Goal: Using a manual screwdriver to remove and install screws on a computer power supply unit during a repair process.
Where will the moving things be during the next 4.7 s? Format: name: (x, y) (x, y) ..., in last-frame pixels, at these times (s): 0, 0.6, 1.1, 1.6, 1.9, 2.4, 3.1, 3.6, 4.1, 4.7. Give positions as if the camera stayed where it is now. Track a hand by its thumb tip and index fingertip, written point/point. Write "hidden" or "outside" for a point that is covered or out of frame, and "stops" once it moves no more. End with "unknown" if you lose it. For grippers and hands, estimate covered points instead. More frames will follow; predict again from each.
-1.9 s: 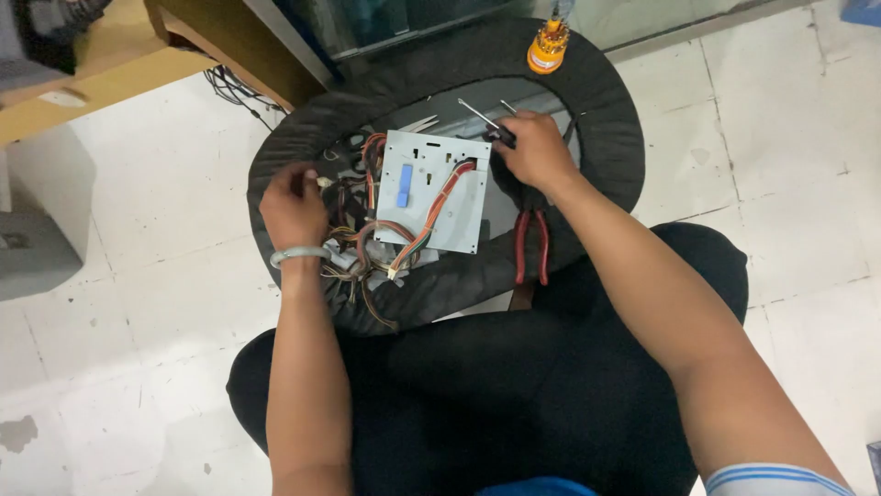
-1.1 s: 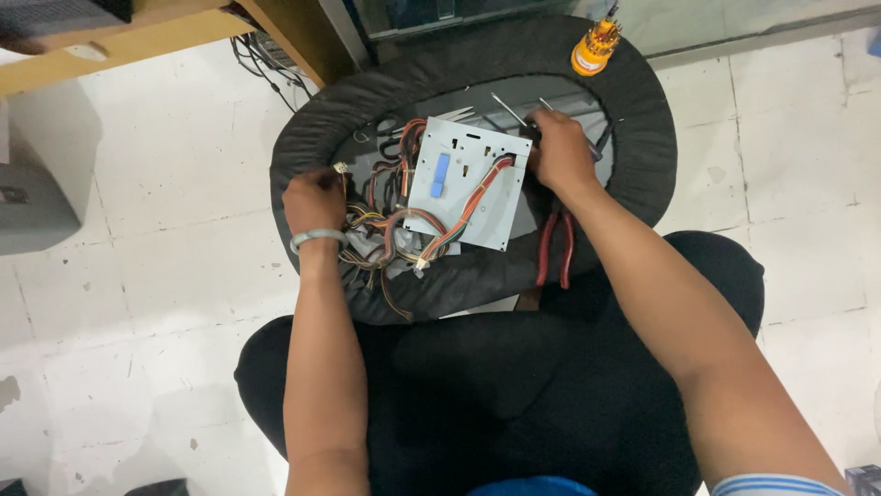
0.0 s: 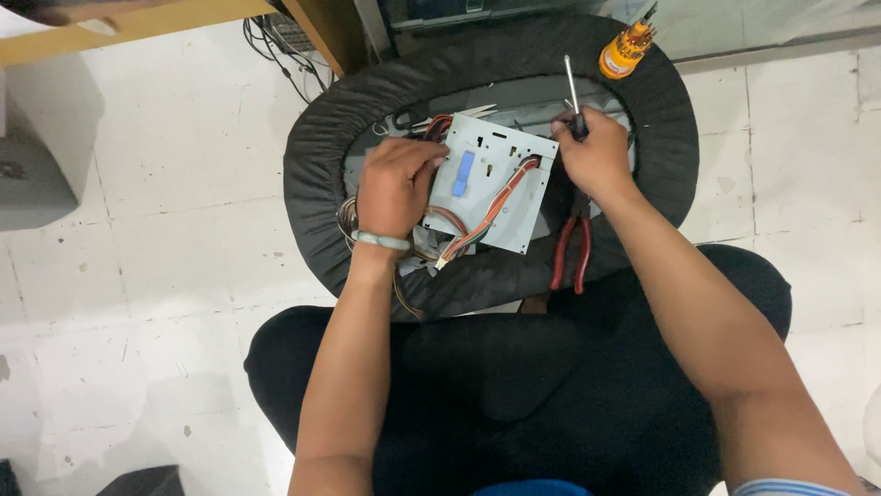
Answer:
large dark-handled screwdriver: (578, 121) (583, 129) (572, 144) (555, 135) (556, 135) (542, 138) (550, 141) (549, 144) (550, 146) (554, 139)
small silver screw: hidden hidden hidden hidden hidden hidden hidden hidden (466, 157) (482, 168)
left hand: (437, 155)/(448, 150) (445, 157)/(454, 156) (440, 160)/(450, 153) (434, 158)/(441, 151) (432, 159)/(440, 149) (433, 162)/(438, 147) (437, 162)/(438, 153) (442, 149)/(441, 146) (460, 157)/(464, 148) (481, 173)/(484, 160)
right hand: (557, 125)/(558, 122) (564, 132)/(560, 132) (544, 145)/(547, 146) (531, 128)/(538, 129) (529, 125)/(538, 133) (499, 166)/(540, 124) (519, 173)/(550, 120) (509, 179)/(538, 123) (517, 174)/(542, 121) (513, 173)/(539, 111)

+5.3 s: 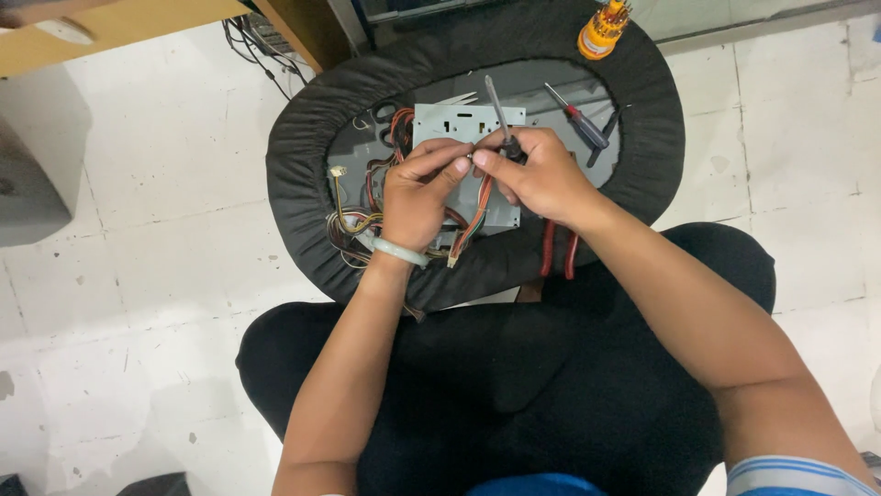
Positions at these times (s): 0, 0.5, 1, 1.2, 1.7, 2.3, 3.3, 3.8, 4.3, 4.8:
large dark-handled screwdriver: (509, 142) (513, 138) (514, 138) (511, 137) (511, 142) (508, 147) (522, 159) (554, 170) (592, 136) (623, 91)
left hand: (470, 160)/(470, 147) (474, 163)/(469, 151) (472, 162)/(467, 155) (474, 163)/(469, 156) (477, 165)/(472, 158) (475, 164)/(474, 158) (451, 156)/(452, 150) (472, 139)/(473, 137) (481, 138)/(479, 144) (464, 140)/(477, 143)
right hand: (478, 154)/(475, 155) (479, 159)/(478, 151) (485, 158)/(485, 154) (483, 157)/(483, 156) (482, 165)/(484, 155) (486, 163)/(485, 155) (503, 164)/(485, 134) (536, 184)/(512, 172) (570, 165)/(549, 152) (605, 101)/(590, 82)

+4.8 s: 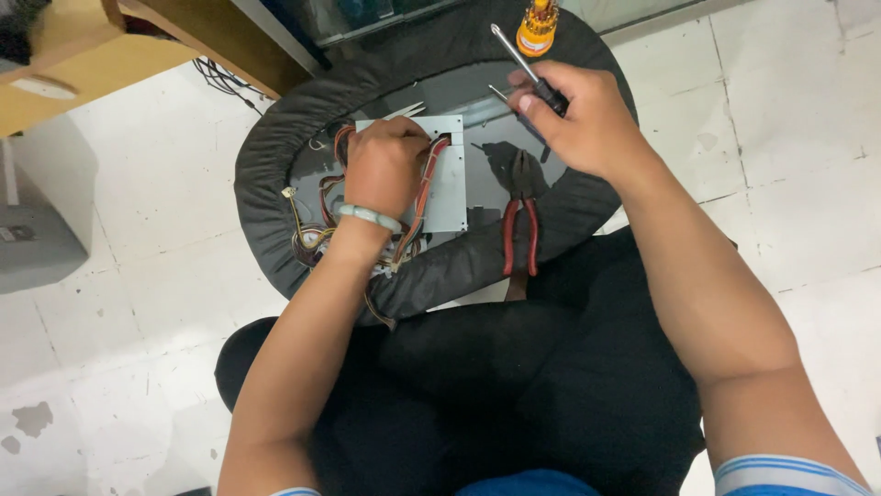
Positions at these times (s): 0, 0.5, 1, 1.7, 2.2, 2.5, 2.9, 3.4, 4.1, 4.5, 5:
large dark-handled screwdriver: (544, 90) (513, 89) (504, 86) (438, 100) (433, 111) (429, 112) (431, 113) (437, 122) (416, 129) (434, 112) (409, 127)
left hand: (413, 150)/(426, 152) (419, 147)/(428, 146) (411, 172)/(411, 151) (495, 284)/(482, 200) (475, 232)/(478, 199) (475, 231)/(478, 199) (474, 232)/(477, 198) (467, 230)/(457, 187) (437, 202)/(414, 139) (443, 169)/(427, 132) (424, 139)/(422, 124)
right hand: (527, 100)/(513, 84) (510, 125)/(504, 58) (520, 81)/(487, 58) (431, 111)/(443, 78) (422, 124)/(432, 87) (418, 126)/(429, 90) (421, 127)/(429, 93) (402, 139)/(440, 111) (367, 132)/(416, 134) (372, 119)/(430, 130) (392, 141)/(357, 105)

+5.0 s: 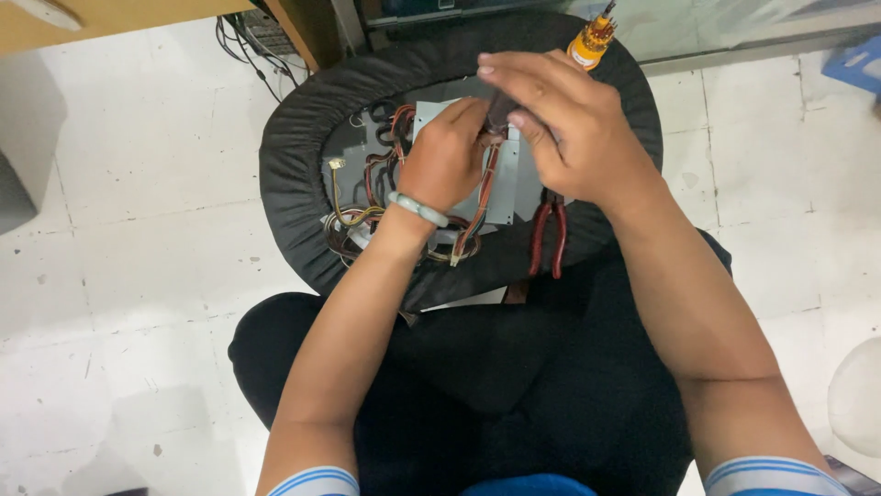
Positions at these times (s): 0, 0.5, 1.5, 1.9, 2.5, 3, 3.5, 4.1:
large dark-handled screwdriver: (501, 110) (514, 113) (500, 115) (488, 122) (488, 120) (488, 123) (485, 95) (498, 103)
left hand: (491, 129)/(493, 114) (491, 138)/(508, 106) (495, 136)/(507, 127) (480, 136)/(479, 149) (481, 123)/(495, 130) (489, 128)/(497, 132) (489, 125)/(484, 119) (497, 125)/(506, 100)
right hand: (515, 115)/(484, 74) (502, 111)/(534, 107) (547, 118)/(558, 135) (495, 111)/(500, 121) (521, 93)/(528, 112) (519, 126)/(491, 100) (503, 331)/(452, 258) outside

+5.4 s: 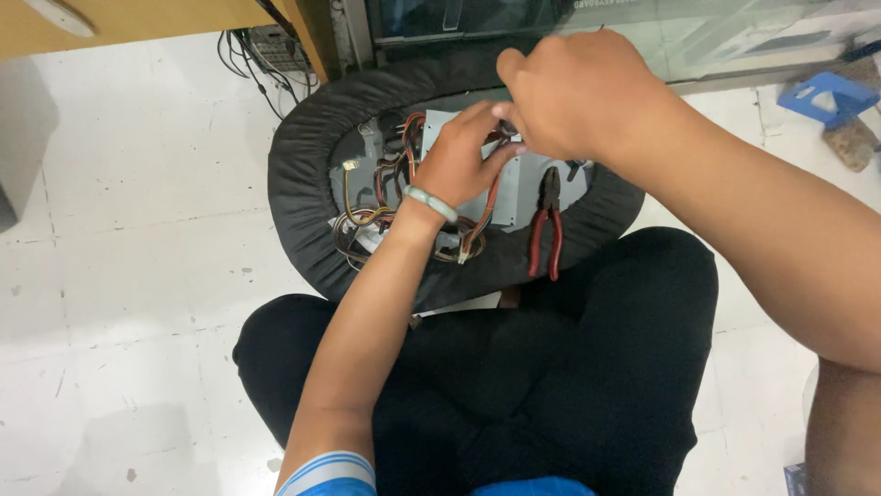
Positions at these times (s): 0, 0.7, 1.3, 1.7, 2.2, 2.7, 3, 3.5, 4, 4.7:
large dark-handled screwdriver: (509, 121) (508, 125) (508, 121) (514, 116) (512, 122) (515, 117) (526, 116) (511, 127) stops
left hand: (524, 146)/(518, 123) (507, 138)/(515, 124) (505, 134)/(512, 126) (502, 136)/(521, 112) (504, 131)/(520, 113) (487, 132)/(505, 113) (449, 135)/(452, 116) stops
right hand: (507, 109)/(533, 79) (512, 118)/(551, 121) (500, 117)/(518, 90) (555, 121)/(549, 113) (533, 130)/(520, 115) (516, 111)/(535, 94) (525, 98)/(542, 95) (542, 123)/(549, 128) (521, 130)/(548, 115) (518, 120)/(550, 107)

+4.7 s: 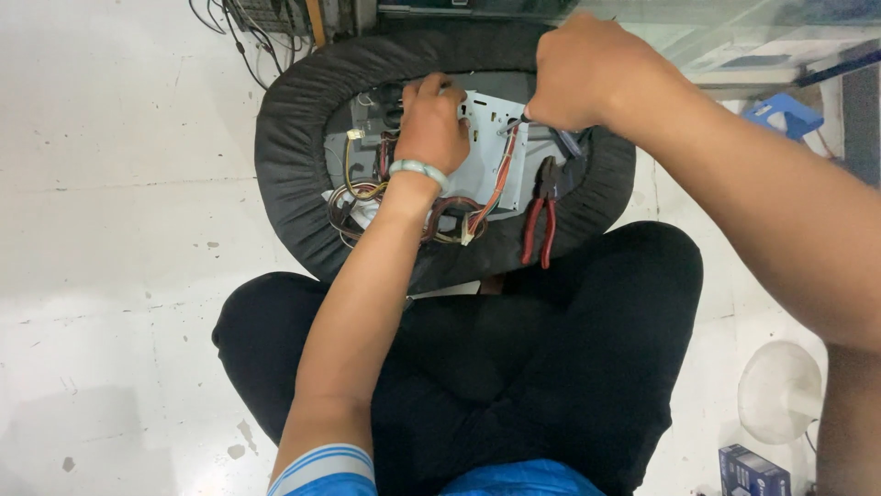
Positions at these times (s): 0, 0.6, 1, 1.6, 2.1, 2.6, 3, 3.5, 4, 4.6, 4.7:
large dark-handled screwdriver: (533, 112) (563, 96) (598, 112) (546, 129) (548, 118) (541, 113) (538, 108) (536, 104) (535, 105) (571, 83) (577, 80)
left hand: (454, 120)/(458, 96) (459, 121)/(459, 100) (456, 119)/(454, 80) (442, 135)/(412, 122) (451, 154)/(416, 135) (448, 158)/(414, 137) (450, 157)/(418, 137) (444, 154)/(417, 131) (442, 150)/(415, 131) (462, 156)/(461, 122) (461, 156)/(460, 122)
right hand: (536, 104)/(566, 94) (562, 99)/(610, 95) (594, 121)/(586, 119) (516, 144)/(523, 155) (517, 131)/(521, 137) (524, 99)/(519, 122) (509, 121)/(525, 117) (508, 119)/(539, 111) (508, 113)/(544, 107) (583, 91)/(623, 67) (610, 80)/(636, 47)

